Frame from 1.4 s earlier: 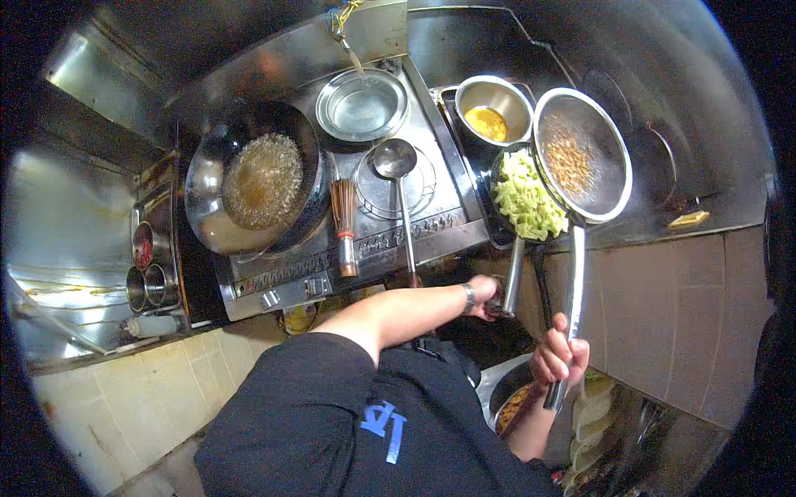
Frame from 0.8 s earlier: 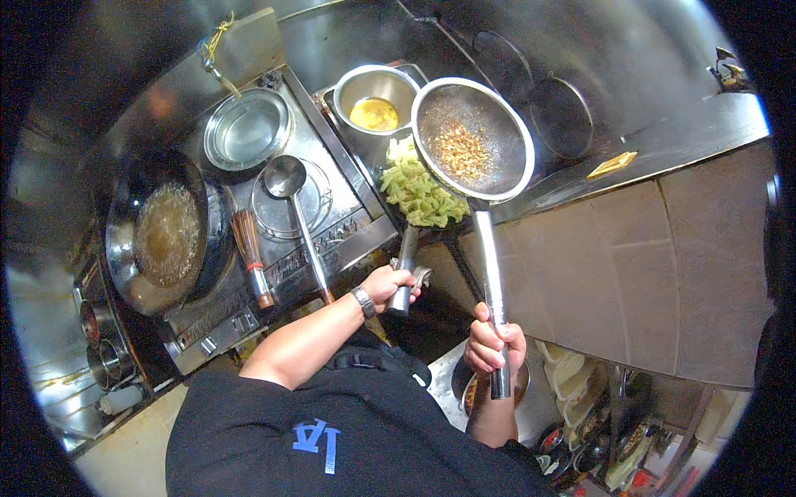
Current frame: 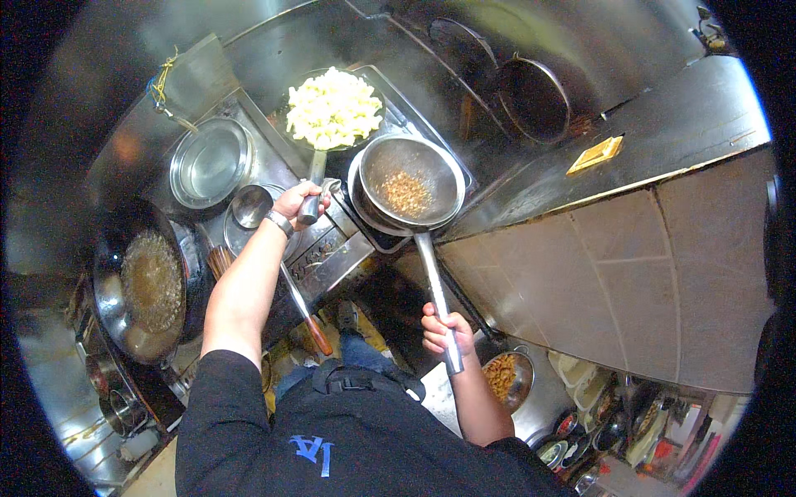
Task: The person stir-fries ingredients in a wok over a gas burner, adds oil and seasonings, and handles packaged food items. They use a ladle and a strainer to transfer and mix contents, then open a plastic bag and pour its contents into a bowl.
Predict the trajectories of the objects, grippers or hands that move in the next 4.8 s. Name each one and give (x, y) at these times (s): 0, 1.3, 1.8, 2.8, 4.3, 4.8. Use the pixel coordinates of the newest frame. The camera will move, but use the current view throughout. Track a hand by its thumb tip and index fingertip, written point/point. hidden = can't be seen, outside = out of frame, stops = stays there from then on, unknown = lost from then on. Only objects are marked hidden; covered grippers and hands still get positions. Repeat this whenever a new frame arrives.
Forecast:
large black wok: (144, 281) (143, 299) (142, 296) (141, 301) (147, 342) (231, 191)
long steel ladle with wooden grip: (279, 258) (259, 239) (116, 230) (155, 276) (115, 235) (322, 29)
skimmer with chopped green vegetables: (332, 111) (313, 135) (313, 135) (313, 135) (313, 135) hidden
small grey cloth: (328, 190) (177, 369) (178, 363) (175, 374) (190, 430) (218, 383)
left hand: (317, 186)/(325, 191) (161, 368)/(173, 360) (164, 356)/(176, 361) (161, 369)/(175, 368) (175, 423)/(176, 423) (192, 352)/(186, 361)
right hand: (447, 318)/(432, 311) (298, 342)/(308, 325) (119, 295)/(124, 283) (172, 353)/(163, 331) (106, 349)/(121, 347) (433, 54)/(451, 92)

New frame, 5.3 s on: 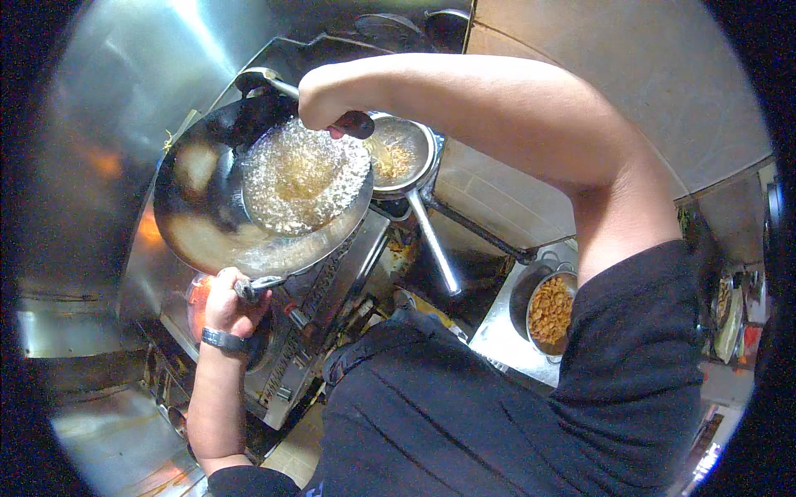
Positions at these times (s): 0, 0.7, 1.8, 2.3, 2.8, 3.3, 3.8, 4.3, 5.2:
large black wok: (264, 186) (266, 184) (259, 178) (259, 170) (266, 157) (277, 131) (271, 149) (234, 291) (204, 321)
long steel ladle with wooden grip: (289, 91) (305, 86) (311, 86) (319, 82) (337, 79) (364, 81) (363, 99) (237, 233) (233, 290)
small grey cloth: (257, 288) (253, 286) (225, 271) (208, 260) (210, 234) (229, 202) (220, 239) (238, 376) (241, 357)
left hand: (241, 272)/(239, 279) (235, 269)/(236, 276) (219, 254)/(224, 252) (207, 240)/(219, 241) (210, 207)/(221, 210) (232, 167)/(234, 177) (219, 207)/(223, 208) (222, 362)/(232, 359) (235, 353)/(238, 357)
right hand: (318, 118)/(321, 127) (332, 120)/(333, 128) (324, 123)/(325, 126) (331, 121)/(327, 125) (341, 122)/(340, 125) (357, 128)/(359, 133) (368, 149)/(373, 161) (321, 280)/(318, 269) (277, 324)/(280, 316)

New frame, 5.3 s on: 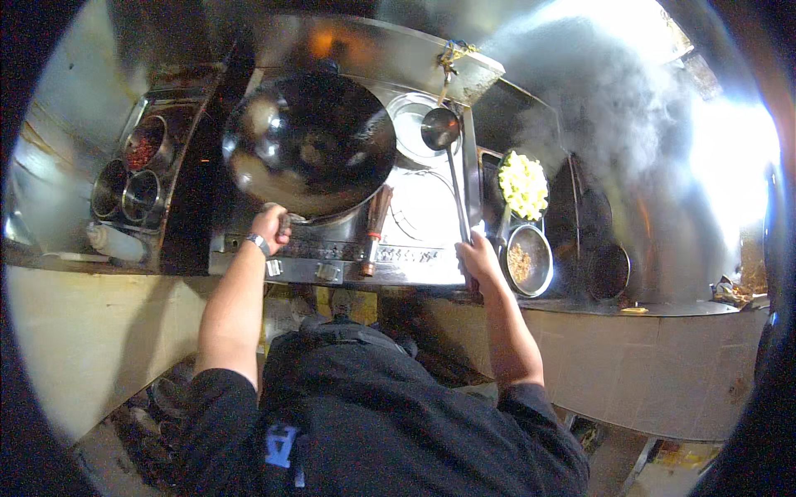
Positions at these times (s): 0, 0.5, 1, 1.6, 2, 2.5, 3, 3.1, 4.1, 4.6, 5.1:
long steel ladle with wooden grip: (456, 189) (466, 179) (450, 207) (455, 178) (470, 189) (462, 178) (455, 182) (464, 185) (444, 241) (430, 253) (430, 253)
bamboo wok brush: (376, 229) (376, 229) (376, 229) (376, 229) (376, 229) (376, 229) (376, 229) (376, 229) (376, 229) (381, 228) (387, 188)
small grey cloth: (285, 221) hidden hidden hidden hidden hidden hidden hidden (287, 224) (263, 309) (251, 375)
left hand: (283, 206)/(283, 216) (263, 350)/(267, 369) (290, 376)/(296, 391) (291, 388)/(295, 398) (287, 377)/(290, 384) (284, 380)/(287, 383) (265, 373)/(266, 372) (257, 349)/(257, 346) (279, 209)/(289, 220) (251, 398)/(253, 404) (248, 364)/(254, 371)
right hand: (454, 245)/(459, 243) (474, 202)/(469, 206) (499, 252)/(489, 254) (460, 206)/(464, 210) (507, 233)/(497, 234) (478, 238)/(476, 233) (479, 212)/(471, 215) (496, 226)/(484, 227) (429, 296)/(433, 293) (361, 263)/(376, 262) (407, 232)/(414, 221)

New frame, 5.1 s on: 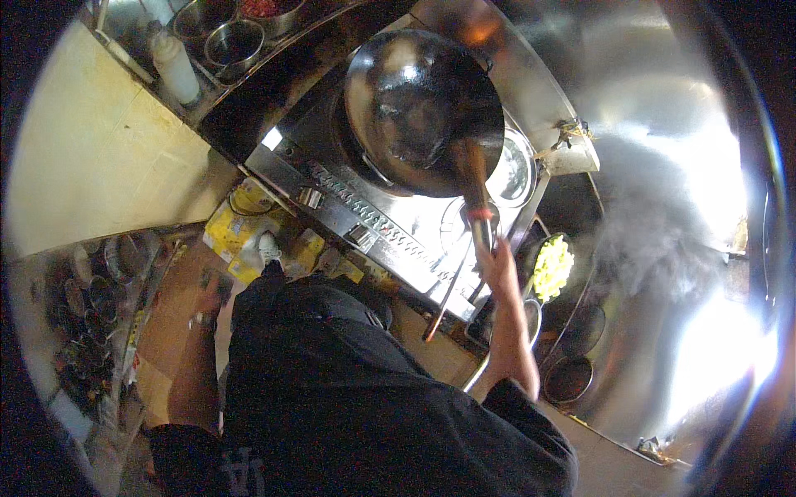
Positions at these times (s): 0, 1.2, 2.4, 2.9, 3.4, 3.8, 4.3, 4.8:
large black wok: (423, 113) (423, 113) (423, 113) (423, 113) (423, 113) (423, 113) (412, 93) (412, 88)
bamboo wok brush: (475, 199) (436, 156) (501, 129) (483, 129) (493, 172) (401, 110) (463, 110) (461, 81)
small grey cloth: (220, 286) (218, 306) hidden (232, 346) (217, 272) (342, 167) (364, 153) (352, 138)
left hand: (225, 274)/(225, 283) (227, 308)/(224, 304) (268, 360)/(262, 354) (239, 346)/(233, 341) (221, 260)/(216, 258) (341, 153)/(329, 171) (364, 145)/(364, 156) (355, 126)/(344, 145)
right hand: (473, 247)/(480, 241) (460, 191)/(457, 167) (458, 149)/(454, 127) (494, 153)/(485, 132) (516, 206)/(501, 178) (407, 138)/(413, 123) (465, 137)/(463, 125) (456, 103)/(458, 95)

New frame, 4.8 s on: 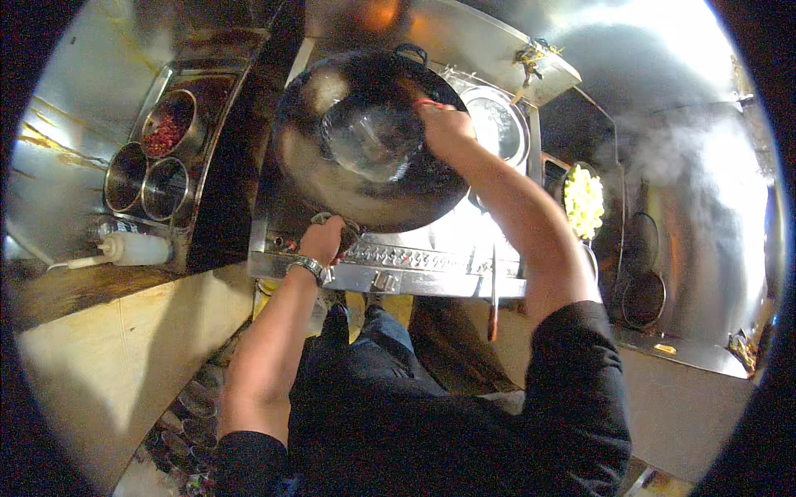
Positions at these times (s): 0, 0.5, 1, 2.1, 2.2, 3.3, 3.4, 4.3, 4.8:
large black wok: (373, 142) (371, 137) (374, 141) (382, 139) (387, 144) (523, 210) (541, 217) (442, 189) (454, 170)
bamboo wok brush: (419, 99) (421, 102) (431, 115) (463, 183) (463, 187) (428, 229) (432, 227) (537, 236) (527, 249)
small grey cloth: (345, 231) (337, 234) (265, 385) (352, 236) (355, 239) (440, 270) (456, 284) (330, 270) (367, 239)
left hand: (341, 219)/(341, 242) (334, 233)/(331, 236) (267, 381)/(264, 379) (353, 227)/(352, 234) (355, 228)/(353, 235) (452, 267)/(428, 283) (468, 289)/(443, 295) (329, 249)/(332, 260) (364, 227)/(367, 238)
right hand: (427, 132)/(425, 118) (434, 143)/(428, 118) (438, 152)/(436, 132) (473, 246)/(480, 213) (472, 249)/(485, 215) (479, 285)/(473, 247) (484, 283)/(479, 244) (541, 270)/(559, 257) (522, 290)/(527, 285)

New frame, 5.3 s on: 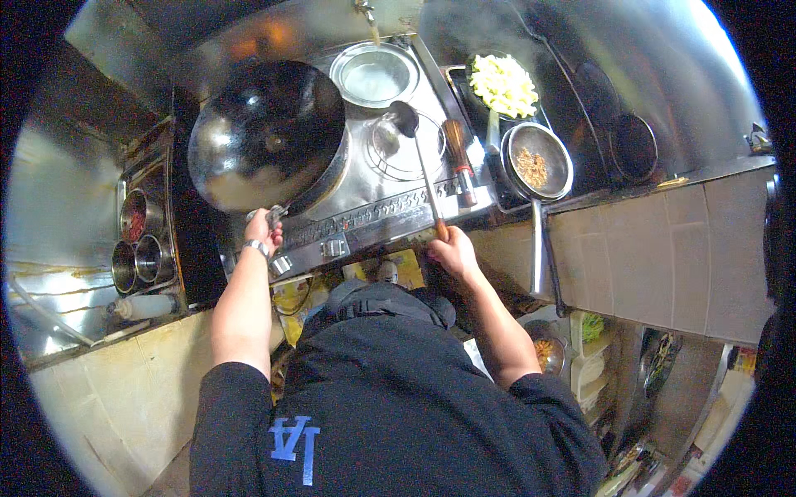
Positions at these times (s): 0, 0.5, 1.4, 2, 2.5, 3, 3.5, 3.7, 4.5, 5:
large black wok: (267, 137) (224, 216) (246, 189) (268, 167) (311, 141) (367, 139) stops
long steel ladle with wooden grip: (420, 164) (341, 199) (346, 224) (490, 231) (553, 298) (541, 305) (530, 276) (531, 247) (548, 204) (578, 218)
steel mesh strainer with peanuts: (539, 162) (539, 162) (539, 162) (539, 162) (539, 162) (541, 159) (559, 148) (568, 134) (546, 112) (532, 109)
small grey cloth: (272, 217) (194, 257) (150, 171) (211, 234) (272, 222) (519, 257) (539, 219) (535, 204) (515, 181) (515, 181)
left hand: (268, 209)/(274, 218) (189, 247)/(199, 266) (151, 165)/(145, 169) (210, 226)/(212, 232) (270, 206)/(281, 221) (527, 244)/(527, 251) (541, 231)/(539, 235) (536, 219)/(531, 221) (519, 203)/(514, 205) (520, 200)/(515, 203)
right hand: (434, 242)/(438, 235) (388, 294)/(386, 263) (420, 284)/(396, 268) (485, 341)/(491, 336) (527, 387)/(531, 389) (532, 386)/(532, 386) (531, 353)/(528, 347) (540, 311)/(539, 299) (562, 236)/(561, 237) (597, 263)/(596, 264)

